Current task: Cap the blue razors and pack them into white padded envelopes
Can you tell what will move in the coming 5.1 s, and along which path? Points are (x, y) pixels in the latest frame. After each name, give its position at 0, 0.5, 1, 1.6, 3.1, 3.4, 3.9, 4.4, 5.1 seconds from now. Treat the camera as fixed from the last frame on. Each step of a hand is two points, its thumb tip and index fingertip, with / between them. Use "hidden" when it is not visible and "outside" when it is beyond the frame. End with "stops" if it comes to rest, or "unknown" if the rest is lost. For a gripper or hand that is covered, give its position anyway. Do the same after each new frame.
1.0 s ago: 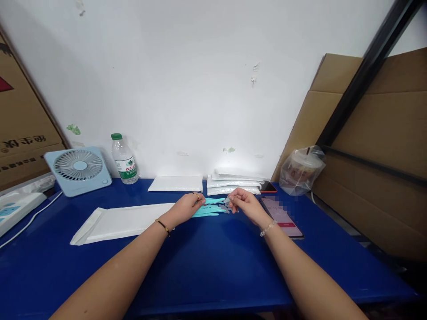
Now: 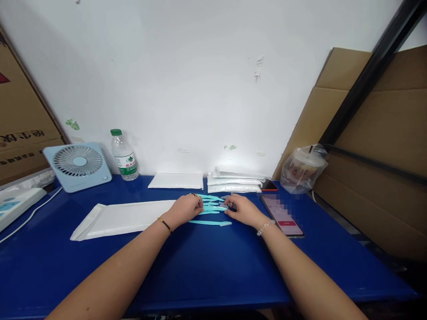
blue razor: hidden (205, 196) (209, 198) (211, 200) (211, 220) (211, 220) (211, 220) (211, 220) hidden
blue razor: hidden hidden hidden hidden (211, 207) (214, 218) (211, 217) (211, 217) hidden
blue razor: hidden hidden hidden hidden hidden hidden (208, 208) (211, 206) (213, 215)
left hand: (202, 209)/(201, 210) (198, 199)/(197, 201) (202, 200)/(199, 202) (205, 204)/(201, 206) (204, 210)/(201, 212) (208, 216)/(206, 216) (199, 209)/(197, 210) (200, 208)/(198, 209) (205, 213)/(203, 215)
right hand: (228, 211)/(226, 207) (228, 209)/(228, 206) (232, 196)/(231, 194) (226, 200)/(227, 199) (224, 208)/(222, 207) (224, 213)/(222, 212) (228, 205)/(227, 207) (228, 208)/(226, 209) (226, 212)/(224, 214)

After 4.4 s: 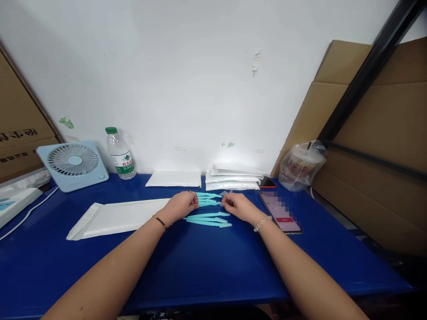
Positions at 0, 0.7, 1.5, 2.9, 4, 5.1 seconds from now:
blue razor: (208, 204) (210, 213) hidden hidden hidden hidden
right hand: (225, 206)/(223, 207) (224, 210)/(222, 212) (229, 201)/(228, 205) (219, 209)/(218, 209) (235, 198)/(231, 196) (220, 207)/(218, 208)

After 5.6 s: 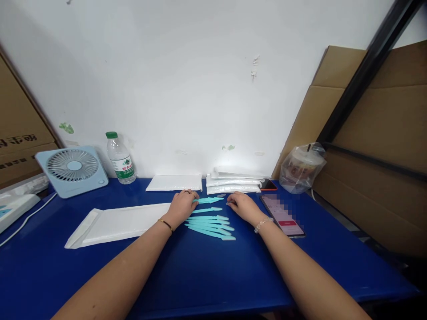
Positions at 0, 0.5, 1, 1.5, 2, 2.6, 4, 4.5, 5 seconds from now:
blue razor: (206, 201) (208, 200) (211, 196) (212, 195) (212, 196) (214, 212) (215, 217) stops
left hand: (197, 201)/(198, 200) (198, 200)/(196, 205) (197, 195)/(198, 199) (196, 195)/(198, 199) (197, 195)/(199, 199) (205, 207)/(203, 212) (204, 205)/(202, 206) stops
right hand: (231, 203)/(228, 203) (233, 201)/(231, 203) (232, 193)/(231, 193) (233, 190)/(232, 193) (233, 190)/(231, 193) (227, 204)/(227, 207) (226, 197)/(226, 200) (224, 203)/(223, 201) (225, 201)/(223, 199)

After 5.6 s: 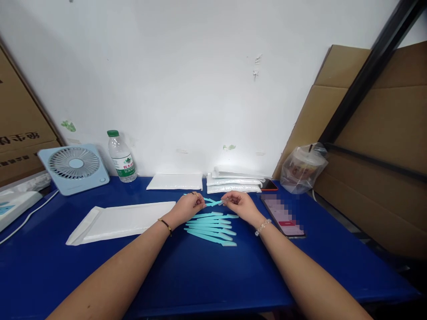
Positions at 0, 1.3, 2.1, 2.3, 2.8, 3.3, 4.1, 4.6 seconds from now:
bunch of capped blue razors: hidden hidden hidden hidden hidden (211, 228) (213, 221) (222, 204)
left hand: (206, 205)/(203, 206) (202, 205)/(201, 206) (207, 202)/(205, 204) (208, 202)/(206, 204) (208, 201)/(206, 203) (214, 214)/(212, 198) (214, 227)/(211, 224) (226, 183)/(232, 198)
right hand: (224, 202)/(223, 200) (237, 202)/(230, 200) (226, 197)/(229, 194) (225, 198)/(227, 196) (225, 196)/(225, 199) (221, 202)/(222, 205) (222, 227)/(216, 221) (212, 218)/(215, 218)

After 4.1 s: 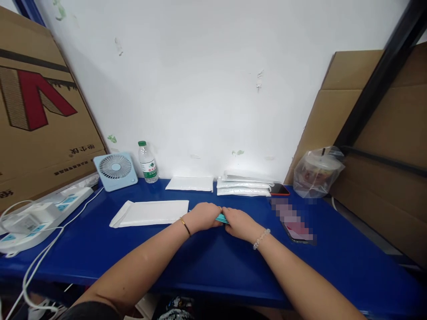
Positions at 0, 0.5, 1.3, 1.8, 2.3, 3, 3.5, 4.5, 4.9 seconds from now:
white padded envelope: (150, 213) (150, 213) (170, 213) (181, 221) (187, 219) (196, 208) (186, 209) (217, 241) (217, 239)
bunch of capped blue razors: (221, 218) (227, 202) (228, 201) (225, 209) (225, 212) (214, 194) hidden hidden hidden
left hand: (221, 223)/(220, 221) (228, 183)/(235, 196) (191, 234)/(183, 238) (182, 234)/(184, 201) (196, 230)/(199, 197) (201, 217)/(202, 192) (191, 212)/(196, 187) (207, 273)/(205, 279) (208, 263)/(208, 262)
right hand: (229, 225)/(224, 219) (219, 214)/(222, 215) (224, 211)/(224, 212) (234, 214)/(230, 212) (237, 209)/(235, 210) (216, 190)/(216, 193) (206, 189)/(195, 188) (232, 275)/(227, 263) (215, 290)/(214, 276)

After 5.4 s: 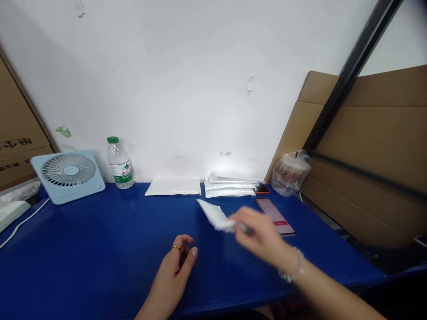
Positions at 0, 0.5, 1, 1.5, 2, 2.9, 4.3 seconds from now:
white padded envelope: (217, 216) (226, 190) (232, 174) stops
white padded envelope: (173, 188) (173, 188) (173, 187) (164, 215) (187, 196) (159, 179) (136, 223)
bunch of blue razors: hidden hidden hidden hidden hidden (199, 222) (214, 231)
left hand: (198, 250)/(196, 244) (203, 260)/(200, 245) (201, 258)/(198, 241) (174, 205)/(173, 204) (187, 179)/(178, 175) (179, 161)/(163, 147) (208, 212)/(208, 216)

